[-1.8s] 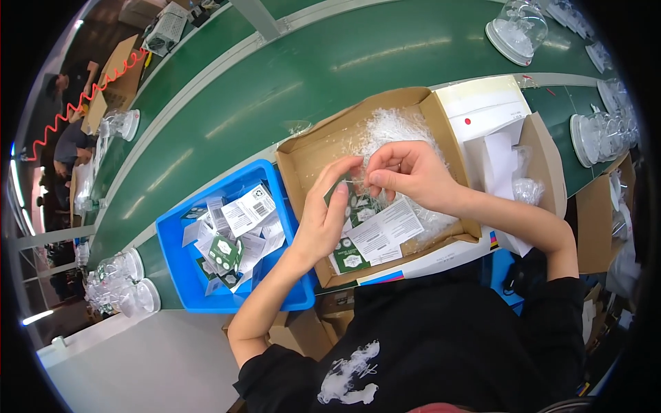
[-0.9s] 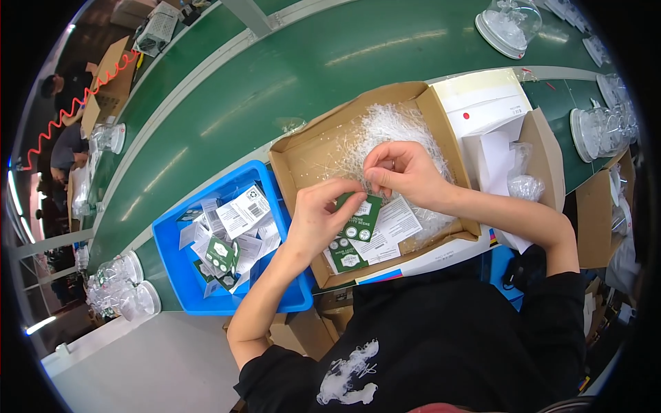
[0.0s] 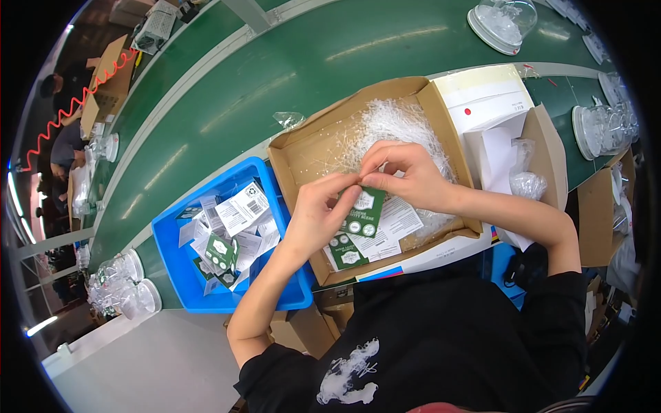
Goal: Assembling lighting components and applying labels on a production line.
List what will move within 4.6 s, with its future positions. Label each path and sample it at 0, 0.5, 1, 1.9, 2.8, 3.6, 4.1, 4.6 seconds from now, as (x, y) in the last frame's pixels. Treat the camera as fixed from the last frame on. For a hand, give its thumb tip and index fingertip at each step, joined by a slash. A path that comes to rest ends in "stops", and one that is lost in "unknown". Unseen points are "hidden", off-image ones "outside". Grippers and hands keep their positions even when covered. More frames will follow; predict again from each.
green and white folded hang tag: (362, 212) (370, 206) (374, 216) (366, 226) (362, 222) (348, 191) (377, 194) (380, 185)
thin clear plastic tag loop: (360, 181) (361, 182) (361, 185) (362, 189) hidden hidden hidden (365, 162)
left hand: (359, 193)/(362, 178) (364, 199)/(360, 171) (368, 206)/(363, 171) (368, 208)/(362, 172) (354, 215)/(354, 182) (327, 177)/(326, 171) (356, 176)/(361, 170) (361, 163)/(370, 170)
right hand: (368, 183)/(365, 180) (370, 183)/(364, 179) (368, 192)/(365, 186) (376, 191)/(374, 188) (359, 207)/(353, 200) (350, 188)/(346, 184) (368, 178)/(363, 171) (372, 166)/(368, 163)

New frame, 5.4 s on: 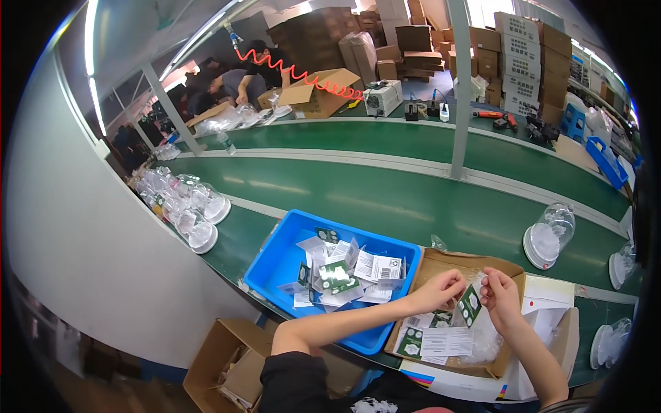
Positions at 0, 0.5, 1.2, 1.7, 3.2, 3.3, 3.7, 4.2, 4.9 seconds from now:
green and white folded hang tag: (469, 305) (465, 305) (488, 300) (486, 303) (504, 296) (510, 298) (523, 239) (517, 209) (506, 207)
thin clear plastic tag loop: (474, 280) (476, 288) (489, 295) (488, 298) (506, 281) (510, 279) (531, 226) (529, 194) (521, 194)
left hand: (464, 282)/(463, 289) (474, 277)/(475, 279) (484, 297)/(490, 276) (484, 300)/(491, 279) (504, 288)/(509, 265) (508, 287)/(512, 262) (516, 239)/(523, 223) (525, 196)/(527, 188) (517, 195)/(519, 187)
right hand: (492, 273)/(484, 271) (482, 297)/(477, 288) (496, 295)/(490, 293) (492, 299)/(488, 296) (510, 285)/(510, 283) (514, 280)/(514, 279) (537, 226)/(536, 227) (535, 195)/(535, 198) (524, 201)/(525, 203)

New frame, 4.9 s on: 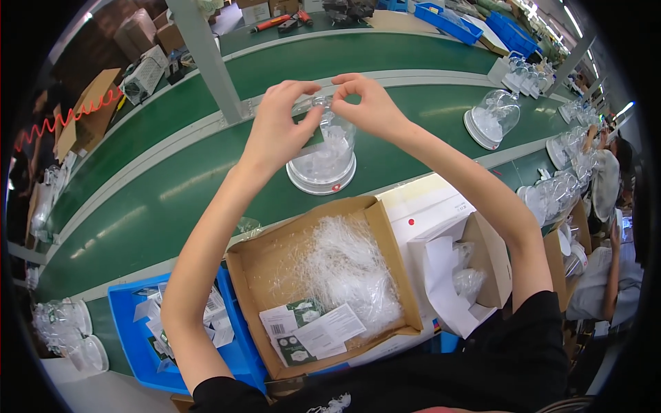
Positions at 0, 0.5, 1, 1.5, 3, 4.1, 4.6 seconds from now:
green and white folded hang tag: (309, 130) (292, 143) (276, 156) (259, 170) (234, 84) hidden hidden
clear dome lamp with white base: (322, 150) (322, 150) (322, 150) (322, 150) (271, 117) (231, 63) (166, 139)
left hand: (317, 108)/(317, 94) (322, 110)/(324, 102) (311, 123)/(315, 117) (292, 129)/(293, 123) (256, 56)/(258, 52) (262, 57)/(251, 37) (487, 410)/(518, 379)
right hand: (336, 107)/(339, 108) (332, 107)/(336, 111) (326, 124)/(325, 118) (307, 133)/(307, 128) (470, 279)/(475, 275) (469, 277)/(473, 271) (477, 270)/(479, 266)

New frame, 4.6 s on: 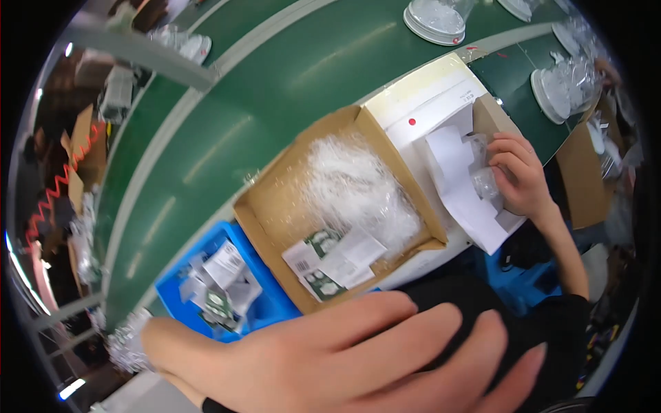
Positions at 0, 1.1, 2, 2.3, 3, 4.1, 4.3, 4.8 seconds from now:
green and white folded hang tag: (356, 253) (356, 253) (356, 253) (359, 244) (321, 236) (306, 245) (305, 248) (314, 256)
thin clear plastic tag loop: hidden hidden hidden (332, 199) (334, 225) (334, 228) (329, 226) (330, 233)
left hand: (469, 379)/(514, 345) outside (326, 257)/(320, 243) (358, 269)/(341, 236) (336, 254)/(302, 205) (295, 241)/(287, 232) (303, 241)/(296, 226) (318, 249)/(315, 234)
right hand: (498, 170)/(498, 165) (434, 211)/(426, 208) (348, 196)/(348, 190) (340, 201)/(340, 197) (341, 230)/(345, 220) (338, 232)/(341, 232) (340, 228)/(335, 232) (343, 234)/(337, 233)

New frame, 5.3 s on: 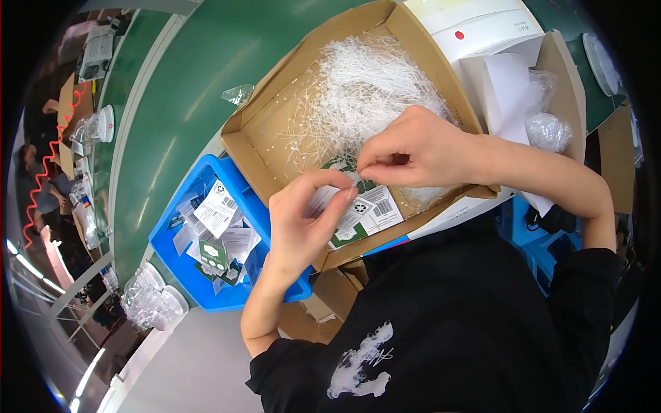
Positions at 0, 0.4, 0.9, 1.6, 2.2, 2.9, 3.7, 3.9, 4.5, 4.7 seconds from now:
green and white folded hang tag: (342, 208) (349, 212) (354, 212) (353, 211) (354, 212) (341, 197) (334, 176) (327, 175) (355, 189) (360, 190)
left hand: (350, 192)/(342, 181) (354, 191)/(349, 186) (334, 192)/(326, 147) (346, 194)/(344, 179) (346, 193)/(344, 179) (353, 192)/(345, 179) (319, 182)/(311, 179) (307, 185)/(299, 181) (341, 187)/(341, 178) (347, 187)/(347, 179)
right hand: (376, 175)/(373, 172) (375, 187)/(371, 179) (374, 177)/(365, 172) (375, 176)/(368, 173) (376, 180)/(368, 177) (370, 185)/(363, 174) (370, 179)/(362, 173) (368, 181)/(362, 178) stops

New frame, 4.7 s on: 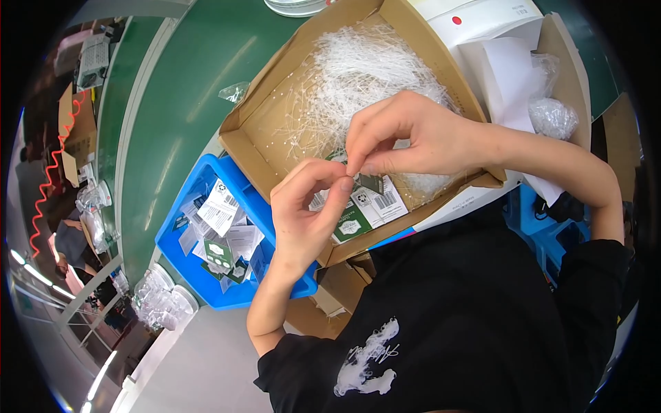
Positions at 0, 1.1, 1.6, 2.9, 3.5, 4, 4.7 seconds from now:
right hand: (368, 174)/(356, 175) (372, 174)/(364, 169) (374, 176)/(368, 172) (379, 186)/(365, 169) (372, 170)/(366, 161) stops

